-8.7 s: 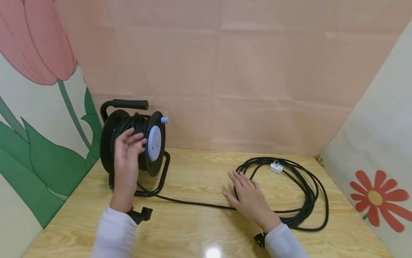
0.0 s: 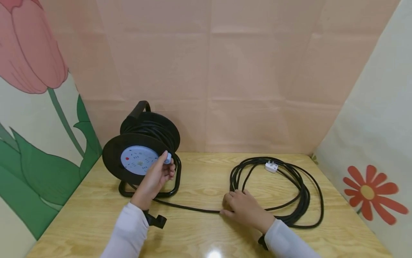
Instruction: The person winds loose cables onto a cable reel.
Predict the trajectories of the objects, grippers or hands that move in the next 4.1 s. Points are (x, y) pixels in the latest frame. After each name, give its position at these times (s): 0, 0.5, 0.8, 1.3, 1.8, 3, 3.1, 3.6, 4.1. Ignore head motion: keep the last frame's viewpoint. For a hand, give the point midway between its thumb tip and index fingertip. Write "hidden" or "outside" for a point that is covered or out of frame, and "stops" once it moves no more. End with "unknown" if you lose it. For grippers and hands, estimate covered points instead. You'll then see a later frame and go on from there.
left hand: (181, 157) (181, 159) (181, 160) (180, 160) (185, 170) (174, 182) (173, 183) (167, 185) (153, 185)
right hand: (233, 210) (240, 197) (248, 192) (262, 195) (280, 192) (263, 187) stops

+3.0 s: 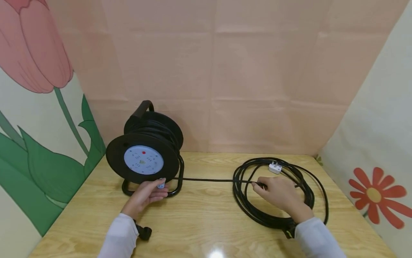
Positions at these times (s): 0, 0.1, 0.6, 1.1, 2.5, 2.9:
left hand: (177, 182) (176, 183) (169, 185) (156, 185) (126, 170) (122, 166)
right hand: (267, 189) (265, 189) (265, 185) (265, 187) (270, 168) (266, 159)

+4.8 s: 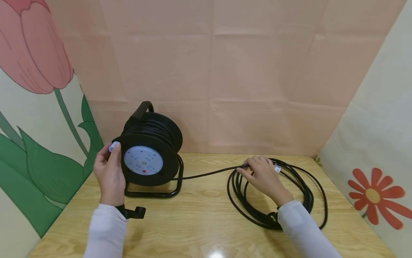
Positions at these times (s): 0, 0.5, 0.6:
left hand: (126, 143) (134, 139) (136, 139)

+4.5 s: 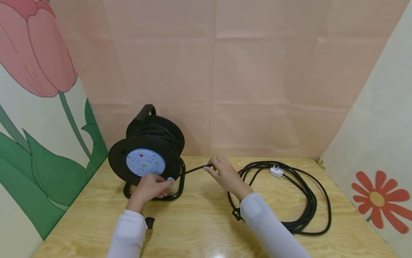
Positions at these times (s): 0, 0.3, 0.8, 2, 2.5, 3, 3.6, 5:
left hand: (182, 185) (181, 187) (180, 189) (173, 192) (171, 191) (170, 192) (167, 192) (157, 190)
right hand: (216, 169) (215, 172) (222, 173) (242, 180) (240, 180) (254, 172) (256, 197) (272, 189)

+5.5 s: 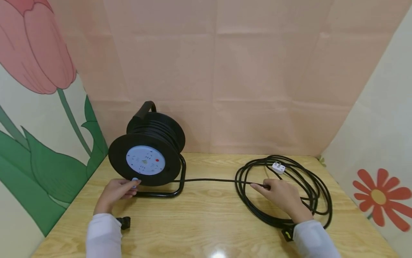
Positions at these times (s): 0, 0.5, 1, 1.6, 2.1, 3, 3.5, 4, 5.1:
left hand: (149, 184) (143, 181) (141, 179) (139, 177) (139, 177) (139, 177) (139, 176) (139, 177) (125, 161)
right hand: (271, 190) (271, 194) (275, 200) (296, 188) (307, 183) (306, 171) (312, 176) (324, 186) (300, 194)

